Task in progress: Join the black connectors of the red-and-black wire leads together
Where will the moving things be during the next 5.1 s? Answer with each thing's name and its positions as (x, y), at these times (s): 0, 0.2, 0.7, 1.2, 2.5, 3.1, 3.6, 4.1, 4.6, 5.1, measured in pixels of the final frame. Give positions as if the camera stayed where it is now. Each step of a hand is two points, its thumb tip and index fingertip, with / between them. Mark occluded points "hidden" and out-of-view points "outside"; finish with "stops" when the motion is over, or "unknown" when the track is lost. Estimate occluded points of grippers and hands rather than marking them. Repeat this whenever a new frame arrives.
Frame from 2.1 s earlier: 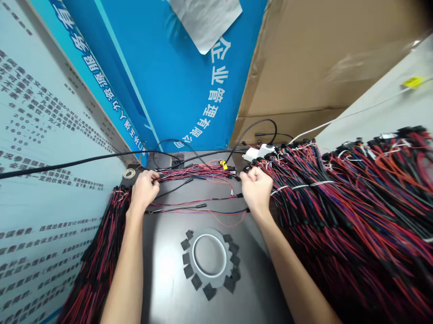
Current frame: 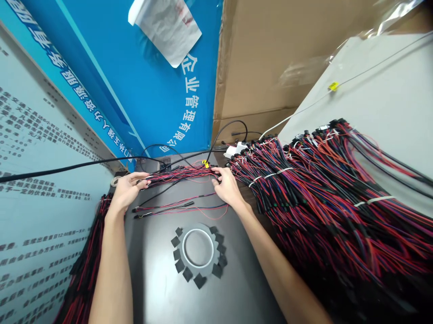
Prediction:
red-and-black wire lead: hidden hidden (170, 166) (169, 161) (193, 169) (184, 162) (189, 174) (191, 178) (197, 157) (201, 156)
left hand: (153, 181)/(149, 176) (155, 185)/(150, 177) (131, 170)/(133, 170) (123, 165)/(117, 164) (160, 168)/(157, 161) (145, 168)/(145, 165) (162, 180)/(162, 179) (163, 177)/(163, 176) (171, 179)/(170, 174) (175, 178)/(175, 172)
right hand: (215, 181)/(211, 170) (214, 181)/(210, 169) (209, 179)/(208, 171) (207, 181)/(206, 173) (190, 181)/(190, 180) (212, 162)/(210, 169) (204, 173)/(206, 179) (209, 187)/(209, 183) (217, 167)/(214, 161) (226, 159)/(223, 154)

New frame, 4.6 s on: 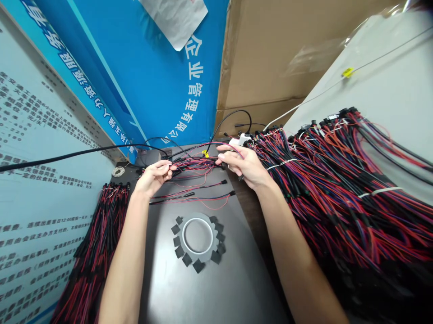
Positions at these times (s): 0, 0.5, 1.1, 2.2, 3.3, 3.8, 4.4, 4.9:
red-and-black wire lead: (199, 147) (202, 145) (201, 164) (167, 173) (158, 181) (151, 177) (152, 171) (157, 172)
left hand: (172, 169)/(171, 164) (176, 167)/(176, 162) (176, 186)/(174, 180) (129, 180)/(124, 189) (124, 183)/(116, 200) (105, 183)/(103, 199) (109, 180)/(107, 194) (117, 173)/(119, 183)
right hand: (219, 156)/(216, 151) (229, 147)/(225, 143) (220, 154)/(221, 155) (202, 174)/(199, 164) (188, 173)/(186, 169) (188, 176)/(186, 172) (195, 182)/(190, 168) (221, 173)/(209, 164)

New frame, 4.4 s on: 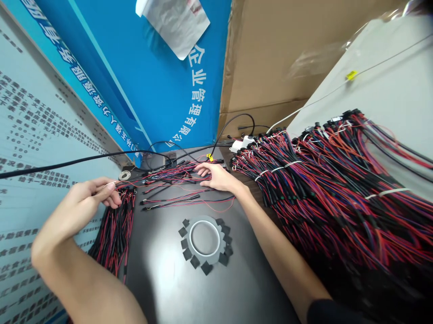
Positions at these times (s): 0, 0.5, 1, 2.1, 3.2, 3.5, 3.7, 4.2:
red-and-black wire lead: (159, 176) (164, 177) (167, 169) (186, 154) (177, 150) (178, 149) (178, 148) (183, 149)
left hand: (119, 186)/(117, 198) (127, 179)/(128, 187) (132, 176)/(131, 185) (158, 157)/(160, 159) (143, 153)/(147, 156) (142, 154)/(146, 158) (141, 154)/(145, 157) (152, 153)/(154, 156)
right hand: (201, 185)/(195, 171) (226, 175)/(213, 166) (213, 168)/(213, 167) (216, 183)/(212, 161) (218, 181)/(215, 178) (224, 189)/(224, 189) (224, 185)/(219, 180) (209, 181)/(206, 170)

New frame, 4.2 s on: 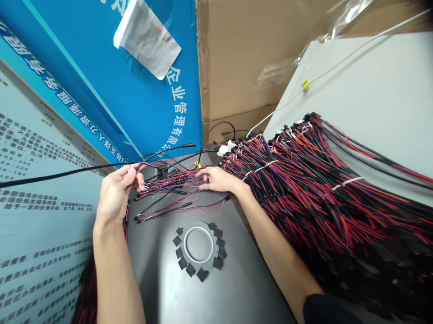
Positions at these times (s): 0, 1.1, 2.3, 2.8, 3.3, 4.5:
red-and-black wire lead: (169, 161) (190, 157) (186, 158) (188, 156) (190, 157) (203, 172)
left hand: (140, 168)/(142, 171) (166, 168)/(167, 171) (161, 164)/(162, 168) (169, 164)/(171, 164) (171, 165)/(174, 164) (195, 179)/(192, 187)
right hand: (200, 188)/(196, 178) (216, 161)/(218, 164) (209, 163)/(210, 159) (209, 169)/(209, 163) (208, 172)/(205, 164) (216, 177)/(220, 172)

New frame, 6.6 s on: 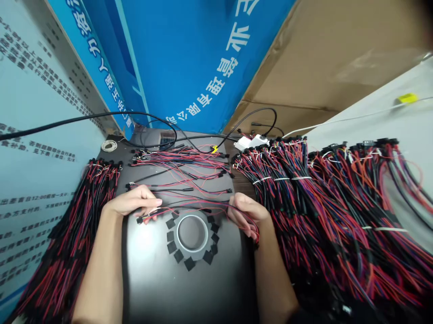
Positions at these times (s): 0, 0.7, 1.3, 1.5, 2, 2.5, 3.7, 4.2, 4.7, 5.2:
bundle of red-and-black wire leads: (179, 159) (179, 159) (186, 157) (184, 148) (184, 149) (183, 150) (183, 144) (183, 140) (181, 139) (190, 143)
red-and-black wire lead: (195, 204) (195, 204) (201, 203) (199, 202) (196, 195) (195, 196) (193, 194) (192, 195) stops
red-and-black wire lead: (181, 182) (181, 177) (186, 157) (184, 149) hidden hidden hidden hidden hidden hidden
left hand: (164, 202)/(151, 220) (187, 184)/(183, 177) (189, 162)/(186, 162) (185, 154)/(185, 151) (181, 156)/(178, 147) (170, 163)/(176, 149) (168, 146)/(171, 141) (170, 137)/(176, 135) (166, 141)/(171, 136) (179, 154)/(177, 158)
right hand: (234, 199)/(245, 229) (223, 204)/(240, 215) (224, 209)/(234, 218) (223, 209)/(232, 217) (222, 212)/(213, 204) (222, 208)/(213, 200) (223, 202)/(212, 195) (219, 200)/(210, 196) stops

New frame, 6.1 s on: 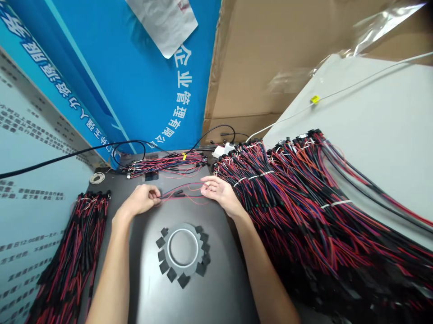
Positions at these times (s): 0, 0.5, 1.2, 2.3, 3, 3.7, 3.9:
red-and-black wire lead: (177, 193) (178, 182) (174, 209) stops
red-and-black wire lead: (180, 187) (179, 177) (176, 183) (174, 184) stops
left hand: (159, 201)/(159, 200) (159, 179)/(161, 180) (144, 195)/(145, 196) (146, 208)/(143, 207) (96, 197)/(97, 196) (127, 200)/(128, 196) (132, 199)/(133, 195)
right hand: (200, 191)/(201, 181) (207, 179)/(209, 174) (209, 180)/(208, 188) (202, 189)/(205, 192) (208, 187)/(205, 182) (225, 181)/(218, 178) (224, 181)/(217, 178)

